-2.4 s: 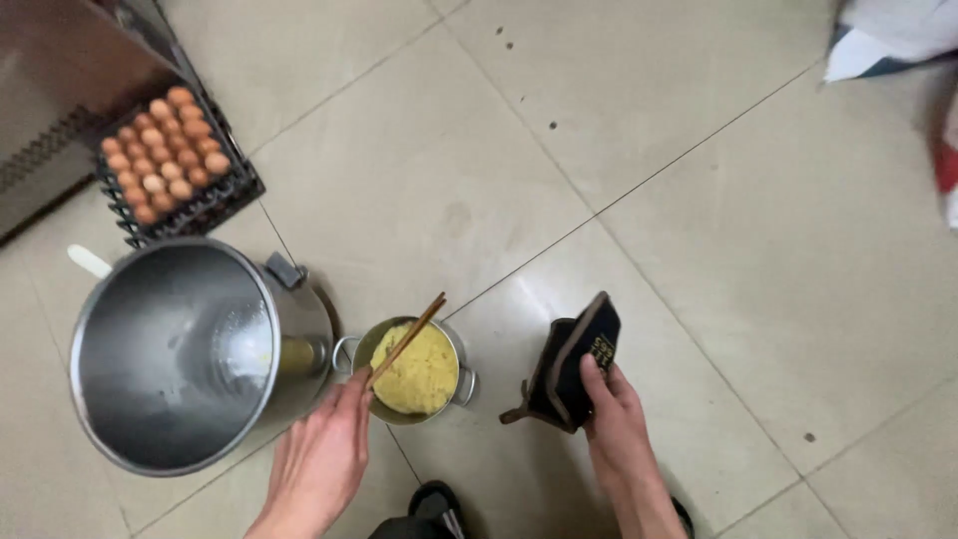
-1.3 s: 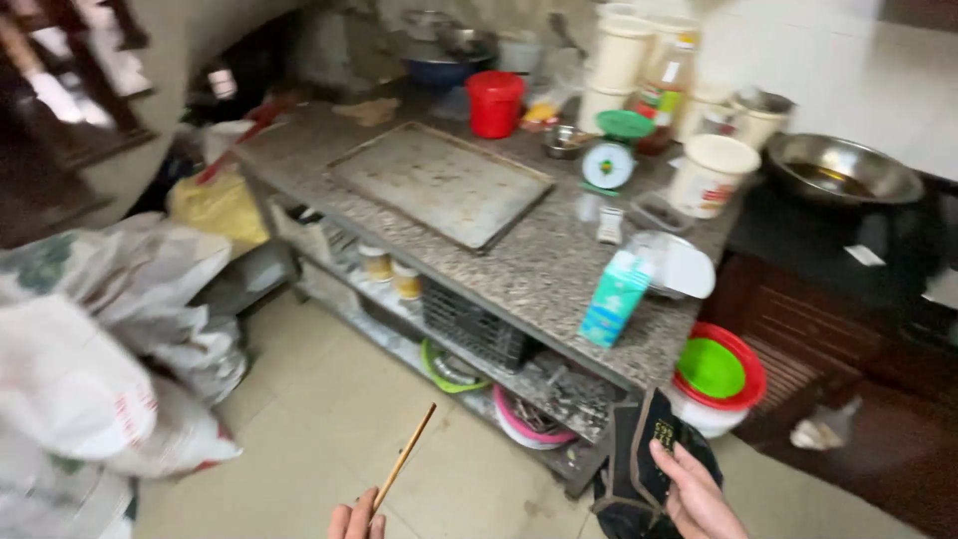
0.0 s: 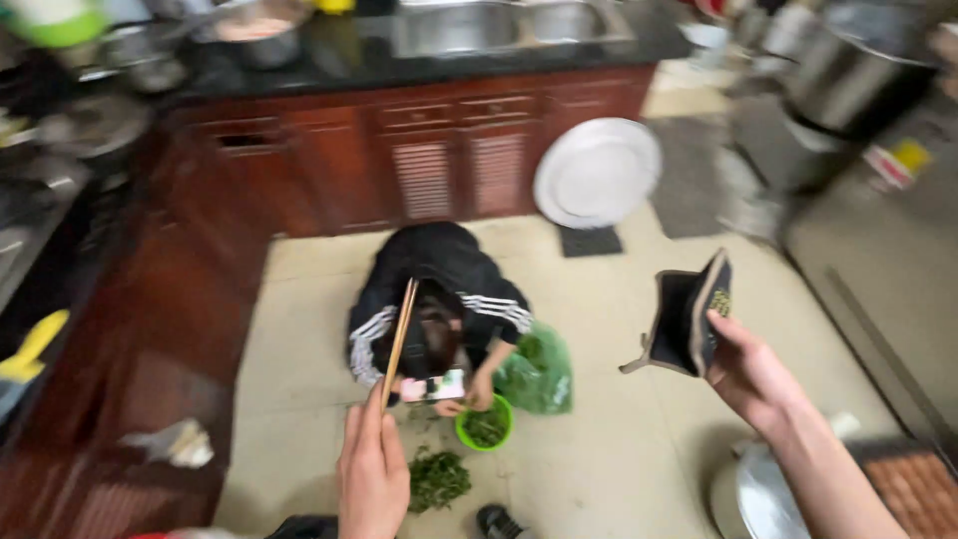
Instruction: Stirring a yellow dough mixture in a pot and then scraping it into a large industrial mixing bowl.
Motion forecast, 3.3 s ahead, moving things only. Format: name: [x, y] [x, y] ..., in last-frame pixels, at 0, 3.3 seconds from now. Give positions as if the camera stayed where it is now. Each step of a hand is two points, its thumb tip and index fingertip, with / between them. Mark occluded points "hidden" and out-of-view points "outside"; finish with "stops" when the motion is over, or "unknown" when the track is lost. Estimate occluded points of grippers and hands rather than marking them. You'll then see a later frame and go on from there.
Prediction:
black pot holder with brown trim: [689, 317] [776, 160]
left hand: [389, 423]/[380, 384] [682, 61]/[699, 56]
right hand: [705, 319]/[692, 318] [783, 164]/[792, 162]

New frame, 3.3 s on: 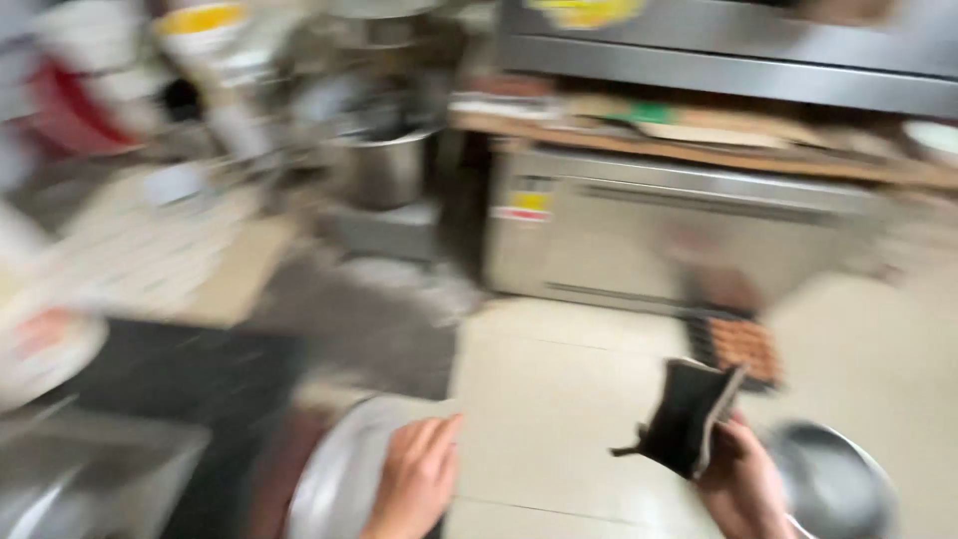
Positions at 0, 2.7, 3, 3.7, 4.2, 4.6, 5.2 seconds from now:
black pot holder with brown trim: [689, 418] hidden hidden outside outside outside outside

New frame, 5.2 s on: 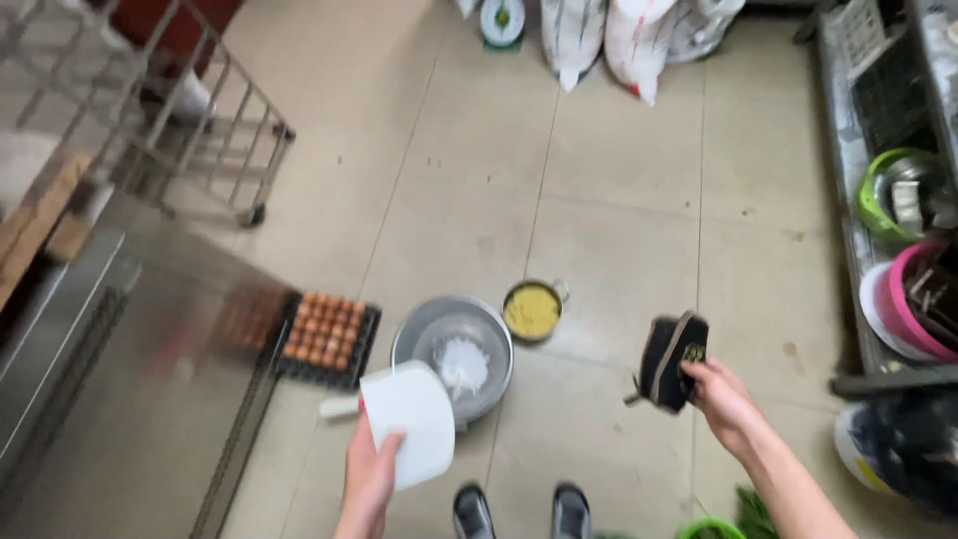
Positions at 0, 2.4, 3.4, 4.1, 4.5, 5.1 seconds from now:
black pot holder with brown trim: [672, 361] [615, 348] [551, 268] [461, 342] [464, 360] [463, 350]
white plastic dough scraper: [409, 424] hidden [395, 394] [384, 402] stops
small two-handled metal pot: [531, 311] [531, 311] [544, 253] [469, 295] [467, 287] [456, 276]
yellow dough: [531, 311] [531, 311] [536, 261] [469, 347] stops
right hand: [684, 365]/[677, 360] [601, 346]/[614, 350] [541, 276]/[552, 256] [479, 341]/[479, 348] [472, 367]/[482, 365] [476, 351]/[483, 354]

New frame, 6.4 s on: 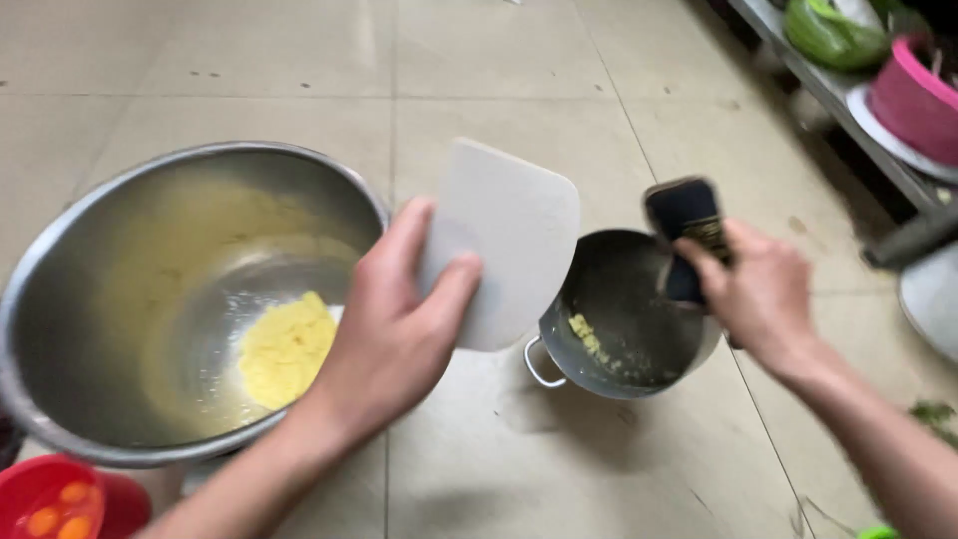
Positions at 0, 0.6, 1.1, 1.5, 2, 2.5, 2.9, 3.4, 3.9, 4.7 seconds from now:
black pot holder with brown trim: [689, 235] [610, 448] [614, 482] [610, 496] outside [586, 501] [591, 517] outside [578, 483] [619, 464]
white plastic dough scraper: [498, 244] [533, 344] [519, 376] [552, 430] [526, 420] [546, 436] [505, 393] [537, 453] [520, 401] [496, 404]
small two-handled metal pot: [624, 313] [526, 401] [514, 411] [515, 419] [505, 431] [508, 434] [498, 433] [503, 449] [499, 425] [492, 428]
left hand: [461, 264]/[462, 260] [510, 349]/[511, 334] [491, 391]/[501, 376] [524, 444]/[535, 427] [507, 418]/[512, 414] [533, 464]/[532, 435] [489, 419]/[494, 399] [528, 455]/[530, 443] [494, 436]/[506, 393] [487, 431]/[482, 403]
right hand: [682, 248]/[699, 238] [608, 439]/[609, 462] [621, 485]/[604, 475] [614, 495]/[607, 501] outside [584, 500]/[580, 507] [590, 521]/[593, 532] [555, 537]/outside [583, 479]/[610, 501] [620, 471]/[630, 488]

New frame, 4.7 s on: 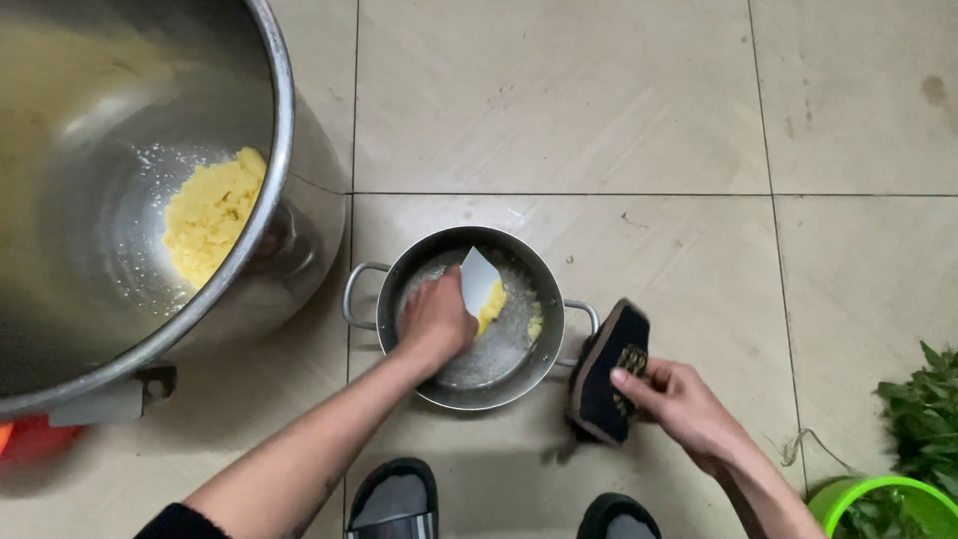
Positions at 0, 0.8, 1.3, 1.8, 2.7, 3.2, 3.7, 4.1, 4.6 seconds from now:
black pot holder with brown trim: [609, 373] [548, 420] [559, 385] [560, 390] [563, 400] [527, 432] [555, 390] [531, 428] [550, 390]
white plastic dough scraper: [477, 292] [517, 311] outside [133, 115] [513, 310] [505, 347] [495, 308] [504, 350] [492, 310]
small two-handled metal pot: [470, 317] [491, 299] [498, 298] [498, 298] [480, 320] [475, 330] [465, 326] [467, 335] [461, 326]
left hand: [462, 322]/[462, 289] [509, 314]/[514, 293] [163, 61]/outside [100, 119]/[104, 84] [471, 336]/[492, 302] [495, 349]/[513, 340] [464, 348]/[476, 302] [493, 347]/[503, 333] [462, 349]/[472, 311]
right hand: [608, 381]/[616, 399] [553, 416]/[543, 430] [565, 385]/[551, 395] unknown

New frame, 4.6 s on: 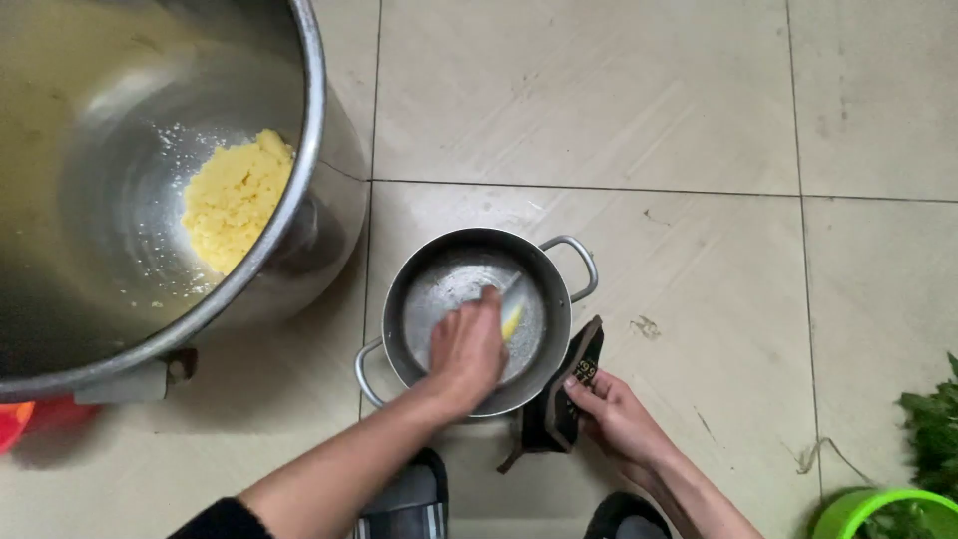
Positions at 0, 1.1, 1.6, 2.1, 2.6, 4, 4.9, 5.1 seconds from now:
black pot holder with brown trim: [563, 389] [668, 360] [612, 363] [610, 380] [590, 393] [587, 402] [564, 407] [554, 407]
white plastic dough scraper: [507, 307] [513, 282] [533, 336] [528, 335] [524, 306] [491, 280] [512, 317] [522, 336]
small two-handled metal pot: [476, 322] [498, 311] [496, 319] [497, 317] [487, 320] [483, 319] [481, 335] [480, 330]
left hand: [476, 345]/[487, 307] [484, 316]/[492, 292] [524, 336]/[527, 320] [521, 334]/[510, 307] [502, 340]/[505, 310] [471, 320]/[474, 287] [491, 352]/[494, 319] [513, 356]/[512, 327]
right hand: [565, 383]/[569, 398] [673, 359]/[662, 373] [618, 359]/[606, 361] [613, 379]/[602, 380] [600, 389]/[587, 397] [588, 400]/[580, 413] [571, 401]/[572, 418] [558, 397]/[562, 417]

